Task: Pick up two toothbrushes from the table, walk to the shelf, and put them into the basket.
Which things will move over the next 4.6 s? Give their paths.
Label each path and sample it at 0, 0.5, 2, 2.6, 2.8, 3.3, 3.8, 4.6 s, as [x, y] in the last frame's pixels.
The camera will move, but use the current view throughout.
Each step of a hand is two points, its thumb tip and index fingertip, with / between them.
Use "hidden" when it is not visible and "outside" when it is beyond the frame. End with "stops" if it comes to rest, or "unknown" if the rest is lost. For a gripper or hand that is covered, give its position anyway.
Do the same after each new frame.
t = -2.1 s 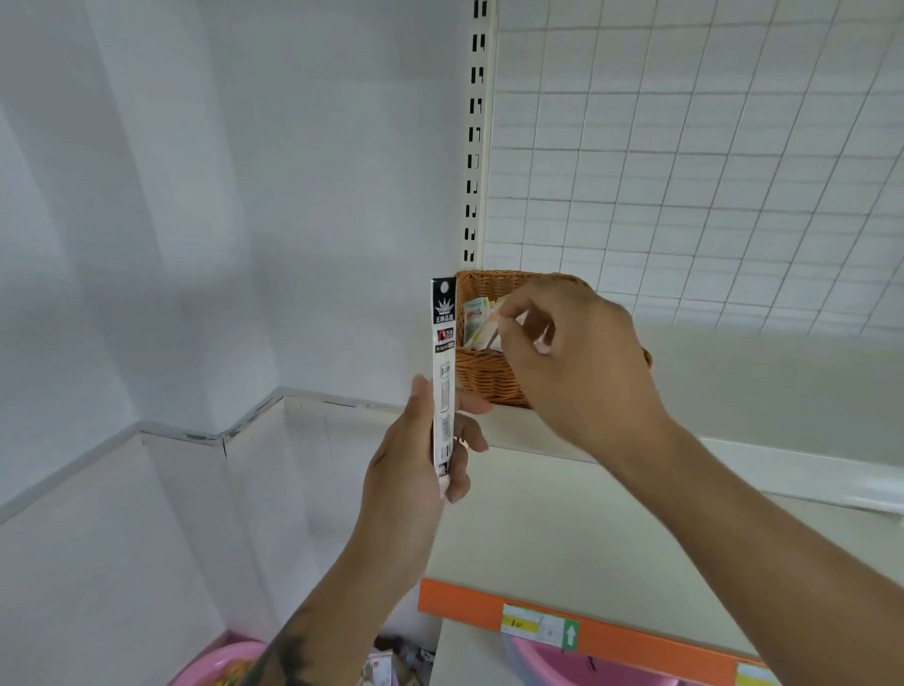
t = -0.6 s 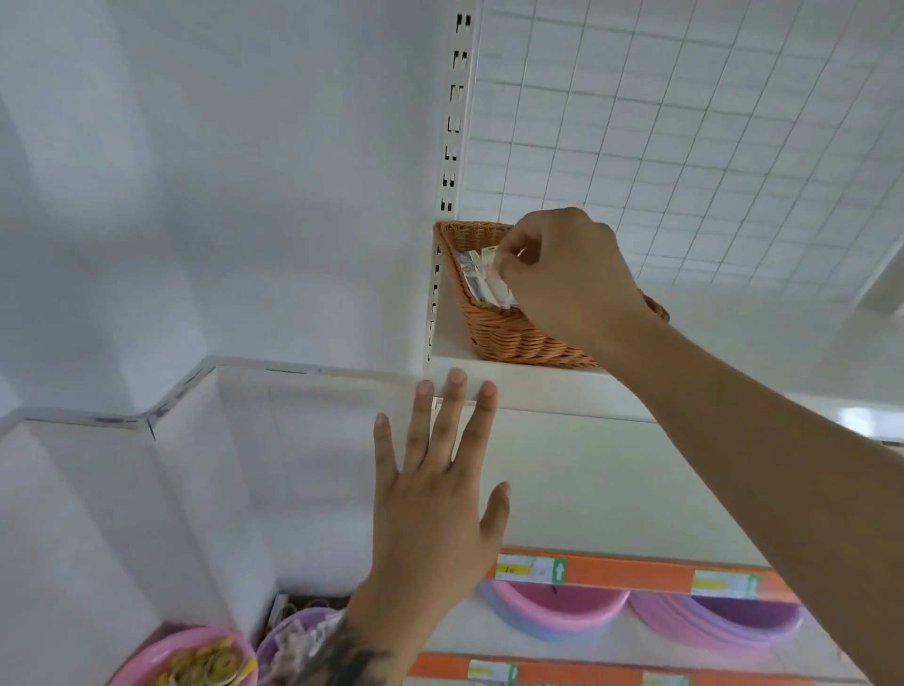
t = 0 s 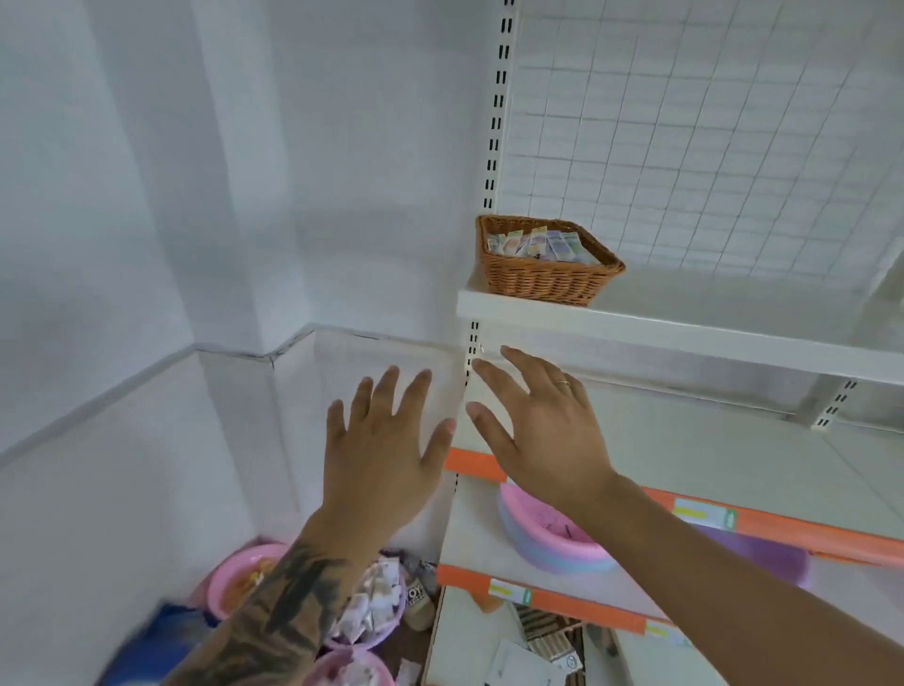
left hand: [448, 420]/[423, 377] outside unknown
right hand: [479, 404]/[483, 370] outside unknown

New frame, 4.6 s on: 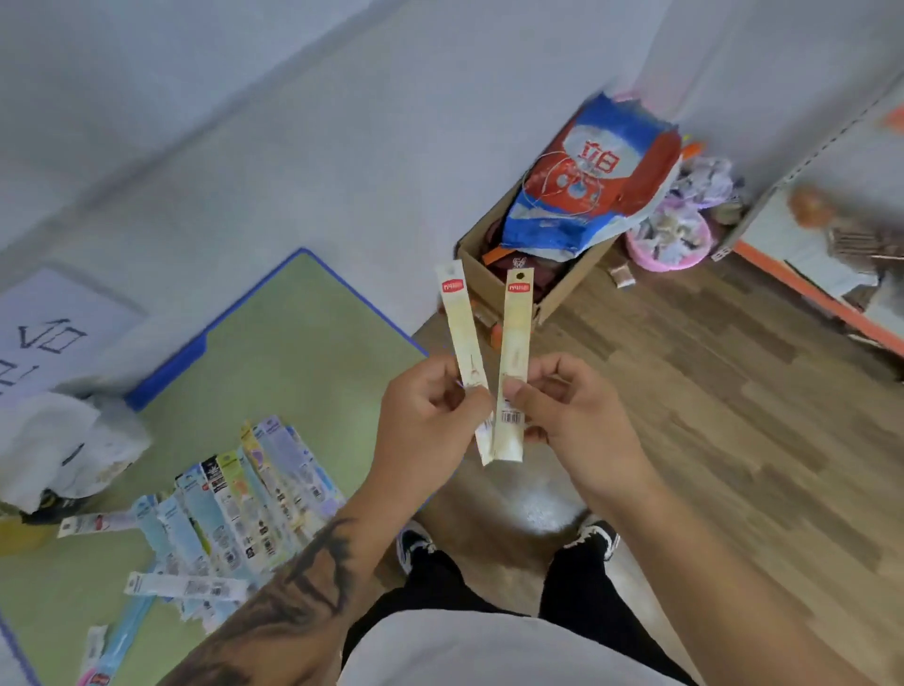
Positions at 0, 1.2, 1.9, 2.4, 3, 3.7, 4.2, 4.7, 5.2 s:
cream toothbrush pack with red logo: [468, 361] outside outside outside outside outside outside outside outside
cream toothbrush pack with red logo: [514, 365] outside outside outside outside outside outside outside outside
left hand: [481, 397]/[484, 392] outside outside outside outside outside outside outside outside
right hand: [506, 384]/[519, 389] outside outside outside outside outside outside outside outside

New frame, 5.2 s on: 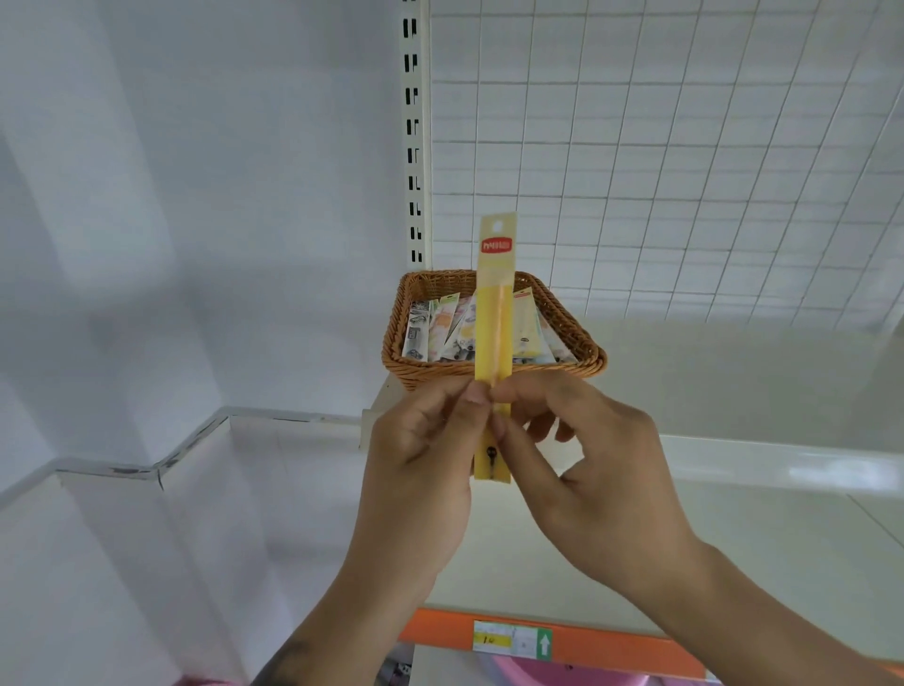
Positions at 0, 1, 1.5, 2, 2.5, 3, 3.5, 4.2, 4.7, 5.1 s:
cream toothbrush pack with red logo: [494, 347] [486, 325] [481, 334] hidden hidden hidden hidden hidden hidden hidden
left hand: [477, 382]/[510, 384] [475, 524]/[466, 433] [443, 611]/[431, 516] outside unknown
right hand: [504, 419]/[496, 389] [506, 308]/[496, 313] [472, 511]/[479, 463] outside unknown

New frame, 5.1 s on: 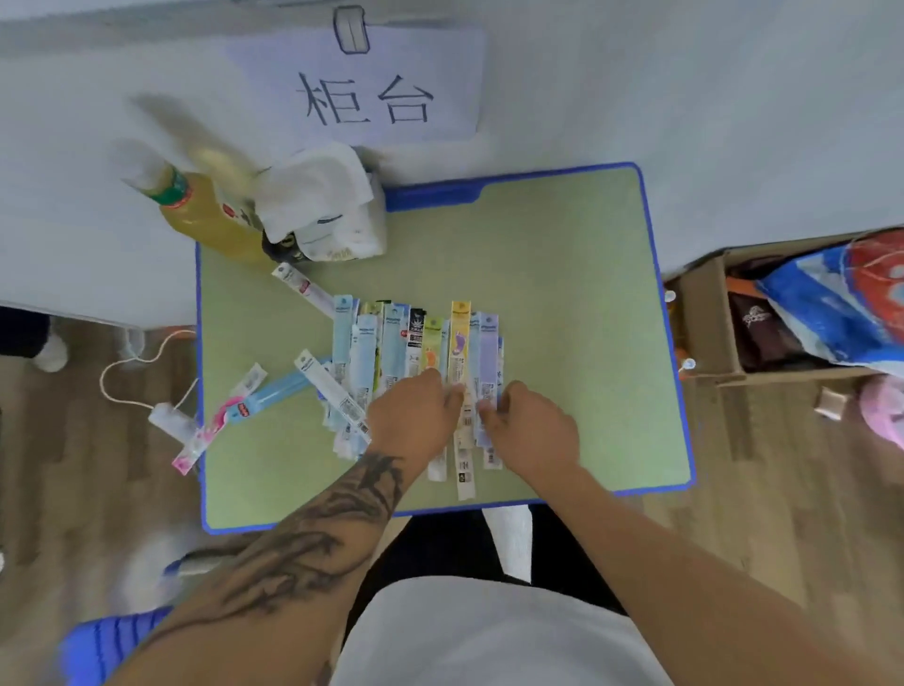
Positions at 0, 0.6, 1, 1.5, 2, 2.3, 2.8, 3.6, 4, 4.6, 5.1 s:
yellow toothbrush pack with purple footprint: [459, 359] [453, 353] [477, 362] [833, 570] outside outside outside hidden hidden hidden hidden
lavender toothbrush pack: [487, 375] [506, 363] [526, 377] outside outside outside outside hidden hidden hidden hidden
left hand: [458, 379]/[431, 397] [453, 379]/[441, 394] [480, 410]/[465, 416] [893, 649]/[885, 616] outside outside outside unknown
right hand: [484, 399]/[506, 417] [494, 390]/[500, 408] [512, 399]/[527, 408] outside outside outside outside unknown

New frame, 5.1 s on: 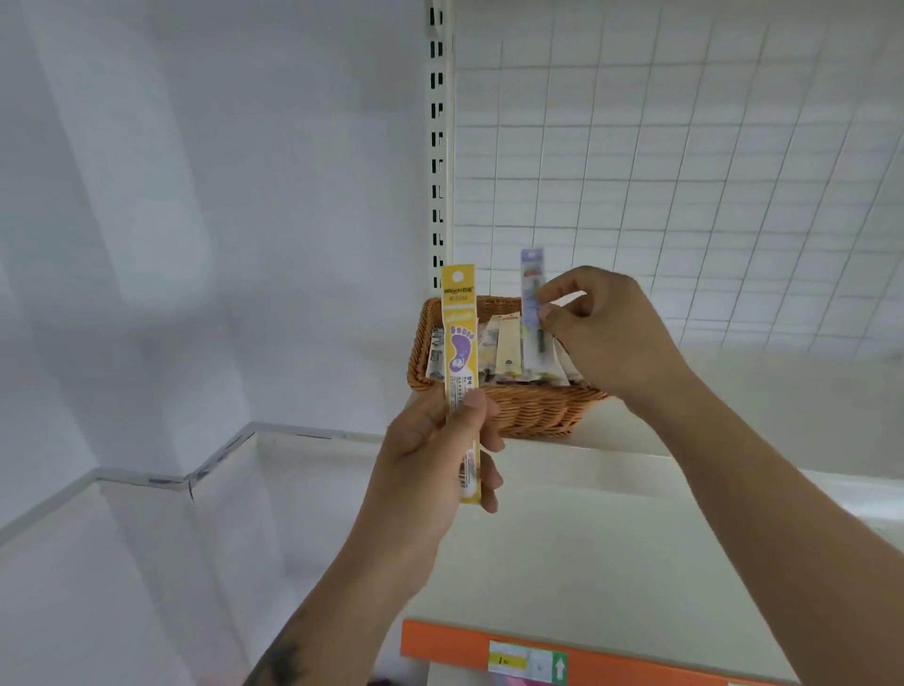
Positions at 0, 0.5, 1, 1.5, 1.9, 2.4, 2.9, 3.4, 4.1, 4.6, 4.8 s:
yellow toothbrush pack with purple footprint: [462, 379] [456, 387] [479, 371] [515, 281] [483, 350] [488, 366] hidden hidden hidden hidden hidden
lavender toothbrush pack: [533, 311] [517, 345] [518, 351] [518, 351] [518, 351] [518, 351] hidden hidden hidden hidden hidden
left hand: [479, 399]/[496, 415] [458, 398]/[485, 415] [465, 411]/[492, 404] [454, 506]/[438, 440] [464, 525]/[435, 448] [359, 535]/[338, 481] outside unknown
right hand: [553, 306]/[538, 302] [535, 322]/[526, 323] [469, 462]/[479, 446] [517, 333]/[524, 312] [498, 356]/[484, 353] [394, 479]/[392, 447] outside unknown

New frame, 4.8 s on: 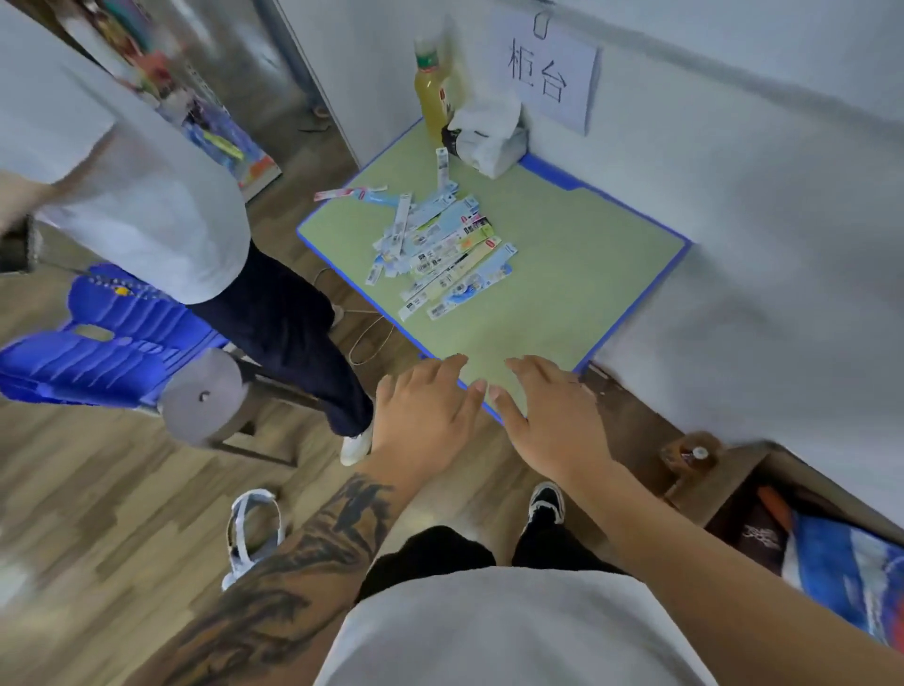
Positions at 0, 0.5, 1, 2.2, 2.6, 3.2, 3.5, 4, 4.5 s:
light blue toothbrush pack: [472, 280] [472, 280] [486, 277] [577, 410] outside outside outside hidden hidden
blue cartoon toothbrush pack: [477, 287] [477, 287] [470, 292] [588, 460] outside outside outside hidden hidden
left hand: [476, 380]/[462, 359] [467, 296]/[456, 290] [463, 271]/[458, 278] [568, 413]/[562, 402] outside outside outside unknown
right hand: [498, 385]/[510, 368] [491, 323]/[508, 320] [487, 280]/[498, 300] [610, 428]/[621, 438] outside outside outside unknown

